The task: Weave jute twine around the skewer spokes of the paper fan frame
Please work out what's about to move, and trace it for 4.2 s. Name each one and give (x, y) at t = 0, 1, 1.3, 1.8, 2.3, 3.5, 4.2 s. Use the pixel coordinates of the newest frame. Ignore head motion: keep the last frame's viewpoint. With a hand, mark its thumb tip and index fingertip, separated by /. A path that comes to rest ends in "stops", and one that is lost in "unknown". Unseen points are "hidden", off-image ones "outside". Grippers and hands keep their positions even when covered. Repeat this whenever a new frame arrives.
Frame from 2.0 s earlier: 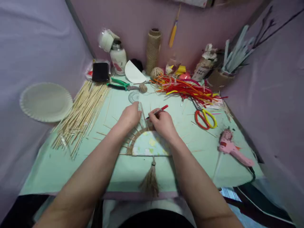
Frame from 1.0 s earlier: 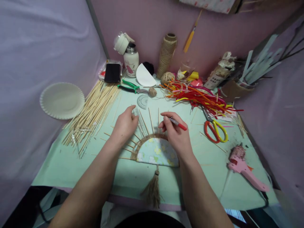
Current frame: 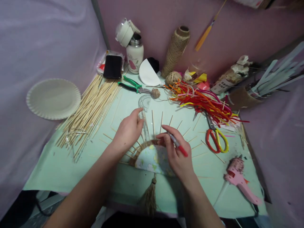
red pen: (176, 142) (167, 131) (174, 132) (165, 127) (164, 128) stops
left hand: (143, 120)/(143, 110) (143, 121)/(143, 113) (142, 121)/(142, 113) (142, 122)/(143, 114) (141, 123)/(141, 114) stops
right hand: (166, 136)/(162, 128) (158, 128)/(154, 133) (164, 129)/(158, 132) (157, 124)/(155, 127) (156, 127)/(154, 130) stops

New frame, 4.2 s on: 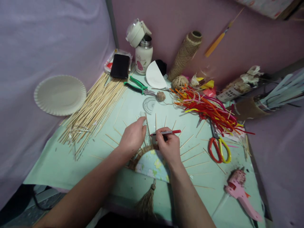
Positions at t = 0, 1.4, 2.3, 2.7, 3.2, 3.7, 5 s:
clear plastic ruler: (146, 130) (147, 131) (138, 133) stops
left hand: (145, 125)/(146, 118) (144, 125)/(146, 117) (135, 128)/(137, 121) stops

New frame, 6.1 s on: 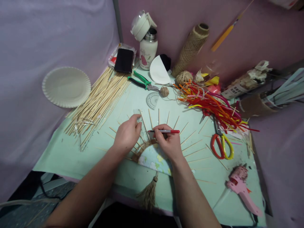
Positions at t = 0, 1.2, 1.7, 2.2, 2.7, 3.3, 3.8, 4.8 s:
red pen: (164, 131) (163, 131) (163, 131) (165, 131) (159, 145) (166, 132) (175, 131) (169, 126)
clear plastic ruler: (142, 127) (142, 127) (141, 127) (131, 130) (128, 129) (135, 120) (136, 119) (139, 120)
paper fan frame with skewer spokes and tassel: (158, 158) (158, 158) (158, 158) (158, 158) (157, 158) (160, 153) stops
left hand: (140, 123)/(140, 117) (140, 123)/(140, 117) (139, 123)/(140, 117) (127, 126)/(129, 120) (124, 123)/(124, 119) (133, 118)/(136, 113) (135, 116)/(138, 112) (136, 118)/(139, 114)
right hand: (156, 130)/(153, 132) (155, 130)/(153, 132) (156, 129)/(153, 133) (157, 129)/(153, 128) (148, 167)/(150, 147) (151, 153)/(155, 138) (168, 126)/(165, 125) (162, 122)/(157, 125)

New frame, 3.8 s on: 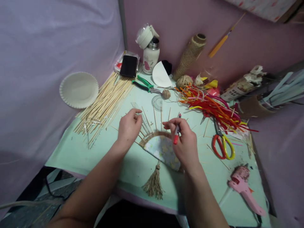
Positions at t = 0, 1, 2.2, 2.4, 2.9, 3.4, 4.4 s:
red pen: (177, 129) (171, 126) (167, 127) (168, 126) (169, 126) (166, 126) (165, 126)
right hand: (171, 125)/(168, 124) (165, 121)/(160, 124) (159, 124)/(156, 124) (163, 122)/(159, 123) (164, 121)/(161, 124) (161, 122)/(158, 125) (159, 122)/(157, 124)

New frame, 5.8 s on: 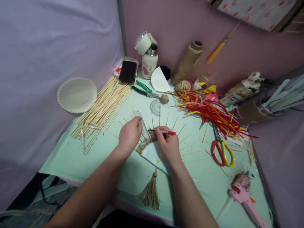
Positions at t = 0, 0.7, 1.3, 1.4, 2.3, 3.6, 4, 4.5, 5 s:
red pen: (162, 132) (161, 132) (162, 132) (162, 132) (164, 133) (161, 135) (158, 135) stops
clear plastic ruler: (142, 125) (141, 126) (141, 126) (141, 126) (134, 127) (135, 129) stops
left hand: (140, 122)/(141, 118) (140, 122)/(141, 118) (140, 123)/(141, 118) (140, 123)/(141, 118) (131, 125)/(134, 122) (134, 126)/(136, 124) stops
right hand: (157, 128)/(154, 131) (156, 129)/(154, 131) (157, 128)/(154, 131) (156, 128)/(154, 131) (159, 129)/(156, 130) (155, 132)/(152, 132) (152, 133)/(149, 133) stops

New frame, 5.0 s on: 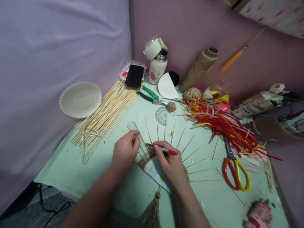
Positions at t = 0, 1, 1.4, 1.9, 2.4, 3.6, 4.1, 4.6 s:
red pen: (162, 149) (162, 149) (162, 149) (162, 149) (162, 149) (164, 150) (168, 151) (185, 148)
clear plastic ruler: (139, 139) (139, 139) (139, 139) (138, 139) (139, 139) (130, 143) (133, 145) (138, 134)
left hand: (138, 136)/(139, 133) (137, 136)/(139, 133) (138, 137)/(139, 133) (138, 136)/(139, 133) (137, 136)/(139, 133) (127, 142)/(129, 139) (131, 140)/(134, 137) (137, 133)/(140, 130)
right hand: (156, 146)/(152, 146) (156, 146)/(152, 146) (155, 146)/(152, 146) (155, 146)/(152, 146) (156, 145)/(152, 146) (153, 153)/(150, 146) (153, 163)/(157, 153) (178, 140)/(172, 134)

